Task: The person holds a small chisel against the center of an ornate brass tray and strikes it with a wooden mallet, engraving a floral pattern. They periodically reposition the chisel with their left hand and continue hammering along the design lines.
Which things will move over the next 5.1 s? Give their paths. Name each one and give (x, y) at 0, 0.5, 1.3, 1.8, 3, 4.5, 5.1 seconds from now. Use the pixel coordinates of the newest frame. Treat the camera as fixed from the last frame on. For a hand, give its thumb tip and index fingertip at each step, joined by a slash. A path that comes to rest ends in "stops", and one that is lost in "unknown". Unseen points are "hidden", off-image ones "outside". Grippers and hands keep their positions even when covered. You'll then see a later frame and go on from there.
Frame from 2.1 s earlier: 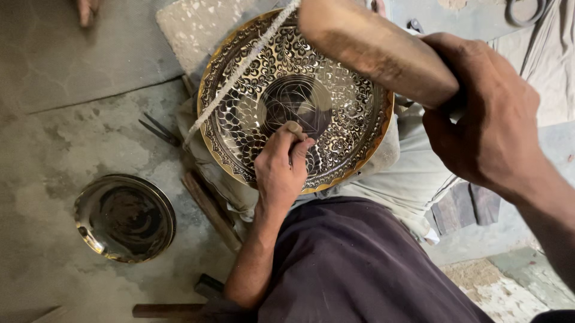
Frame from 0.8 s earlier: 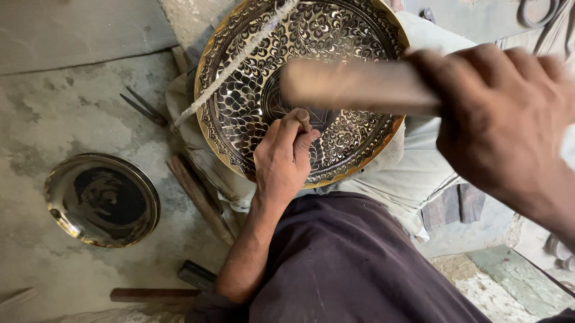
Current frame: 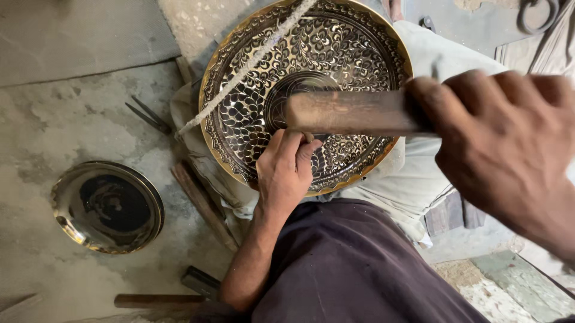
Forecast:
flat wooden mallet stick: (409, 113) (429, 97) (389, 100) (374, 106) (382, 109) (451, 144) (465, 168)
small engraving chisel: (307, 137) (306, 133) (290, 141) (292, 144) (287, 152) (199, 164) (207, 159)
left hand: (319, 138)/(308, 129) (319, 139)/(308, 128) (307, 143)/(293, 138) (308, 144)/(292, 135) (305, 143)/(294, 138) (215, 166)/(199, 159) (224, 164)/(206, 149)
right hand: (447, 117)/(430, 91) (428, 112)/(442, 59) (402, 124)/(389, 71) (412, 117)/(378, 62) (399, 106)/(368, 81) (427, 155)/(436, 152) (437, 175)/(432, 164)

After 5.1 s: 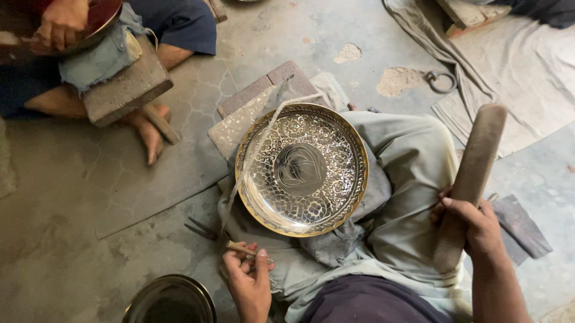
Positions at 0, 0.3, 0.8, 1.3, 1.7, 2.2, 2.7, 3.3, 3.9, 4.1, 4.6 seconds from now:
flat wooden mallet stick: (470, 187) (477, 170) (497, 151) (415, 122) (489, 162) (459, 125) (399, 147) (392, 147) (395, 153) (399, 158) (395, 146)
small engraving chisel: (248, 251) (235, 260) (267, 235) (298, 248) (261, 267) (326, 199) (334, 197) stops
left hand: (263, 252)/(246, 244) (251, 260)/(233, 254) (284, 235)/(273, 234) (313, 245)/(300, 247) (279, 263)/(264, 260) (337, 204)/(325, 193) (344, 203)/(333, 190) (345, 205)/(333, 194) (348, 206)/(336, 200) (348, 206)/(336, 200) (347, 204)/(336, 194)
right hand: (451, 202)/(442, 195) (457, 189)/(447, 185) (467, 168)/(461, 170) (355, 165)/(361, 151) (487, 146)/(491, 144) (450, 168)/(465, 139) (435, 150)/(394, 129) (422, 148)/(382, 127) (419, 153)/(389, 135) (431, 159)/(397, 140) (421, 158)/(394, 131)

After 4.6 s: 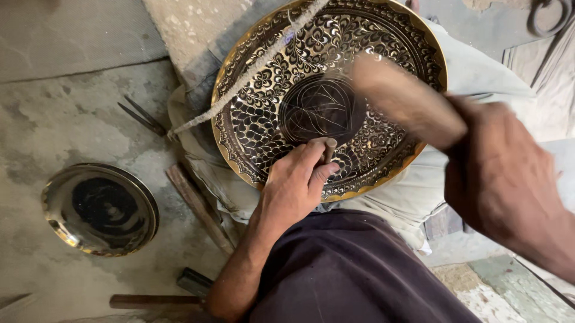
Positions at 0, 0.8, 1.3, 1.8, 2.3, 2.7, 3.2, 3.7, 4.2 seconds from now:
flat wooden mallet stick: (436, 121) (432, 138) (425, 122) (442, 107) (432, 116) (435, 119) (446, 112) (434, 129) (436, 142)
small engraving chisel: (329, 152) (331, 155) (307, 150) (319, 151) (318, 152) (320, 153) (323, 154) stops
left hand: (336, 165)/(329, 147) (336, 167)/(327, 150) (326, 158)/(313, 150) (330, 161)/(319, 145) (330, 162)/(320, 146) (330, 163)/(322, 146) (332, 165)/(324, 149) stops
right hand: (455, 152)/(449, 100) (464, 146)/(439, 109) (475, 133)/(426, 93) (446, 152)/(443, 85) (451, 151)/(432, 103) (455, 151)/(437, 90) (453, 155)/(449, 86) (463, 156)/(441, 102) (464, 153)/(437, 112)

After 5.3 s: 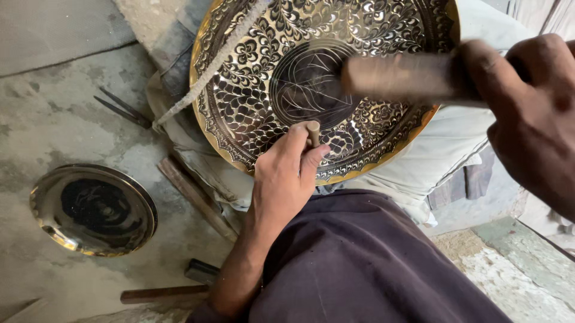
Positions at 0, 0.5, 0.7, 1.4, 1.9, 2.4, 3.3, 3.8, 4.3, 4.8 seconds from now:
flat wooden mallet stick: (454, 80) (428, 95) (433, 93) (431, 111) (436, 100) (434, 86) (418, 88) (420, 102) (430, 98) (431, 74)
small engraving chisel: (314, 135) (313, 133) (315, 134) (318, 136) (320, 133) (314, 133) (310, 132) (308, 137) (293, 135) (309, 137)
left hand: (328, 144)/(316, 126) (327, 145)/(313, 134) (328, 144)/(316, 130) (328, 145)/(317, 126) (330, 145)/(320, 124) (326, 144)/(314, 125) (322, 143)/(309, 131) (321, 143)/(306, 137) (312, 139)/(300, 134) (330, 143)/(312, 143)
right hand: (504, 93)/(471, 52) (460, 108)/(435, 64) (456, 102)/(430, 53) (460, 110)/(445, 67) (461, 120)/(446, 75) (453, 99)/(447, 64) (458, 82)/(440, 56) (451, 110)/(429, 68) (464, 97)/(440, 64) (461, 95)/(442, 34)

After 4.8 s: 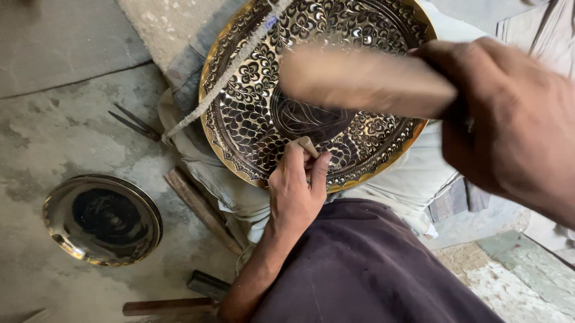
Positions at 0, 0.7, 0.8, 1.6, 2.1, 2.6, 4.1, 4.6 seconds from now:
flat wooden mallet stick: (422, 90) (401, 99) (408, 108) (407, 110) outside (486, 151) (468, 148) (466, 148)
small engraving chisel: (310, 149) (310, 148) (311, 151) (312, 149) (240, 164) (197, 179) (227, 192) (316, 142)
left hand: (329, 154)/(312, 154) (329, 154)/(312, 153) (330, 154)/(313, 151) (327, 154)/(313, 148) (256, 164)/(246, 166) (211, 179)/(200, 179) (229, 190)/(236, 187) (316, 163)/(320, 132)
right hand: (451, 109)/(429, 53) (429, 114)/(403, 75) (435, 115)/(410, 82) (441, 106)/(423, 83) (496, 88)/(564, 28) (436, 157)/(477, 127) (449, 150)/(456, 138) (432, 171)/(457, 153)

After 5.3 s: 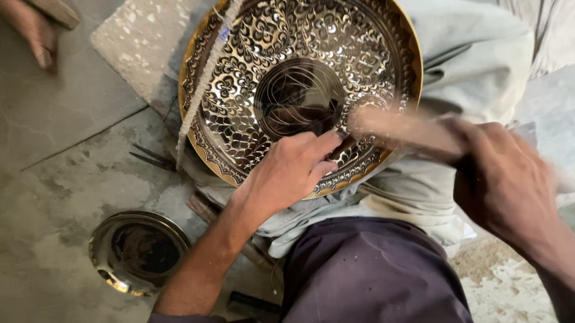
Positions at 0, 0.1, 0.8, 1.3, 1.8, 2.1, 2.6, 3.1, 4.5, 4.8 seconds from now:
flat wooden mallet stick: (449, 144) (471, 131) (477, 142) (460, 163) (455, 177) (473, 175) (525, 140) (490, 136) (471, 128) (476, 134)
small engraving chisel: (344, 144) (345, 144) (347, 148) (353, 150) (359, 153) (364, 153) (347, 143) (336, 143) (346, 143) (345, 143)
left hand: (336, 167)/(340, 139) (335, 167)/(339, 139) (333, 171)/(339, 145) (336, 173)/(344, 146) (337, 174)/(349, 148) (341, 174)/(353, 145) (340, 168)/(340, 138) (335, 167)/(333, 137) (335, 165)/(343, 137) (337, 164)/(341, 138)
right hand: (456, 166)/(465, 120) (454, 165)/(477, 123) (452, 178)/(470, 150) (457, 186)/(479, 150) (473, 196)/(482, 141) (485, 198)/(478, 155) (488, 171)/(499, 129) (509, 155)/(499, 123) (466, 163)/(466, 125) (436, 144)/(439, 118)

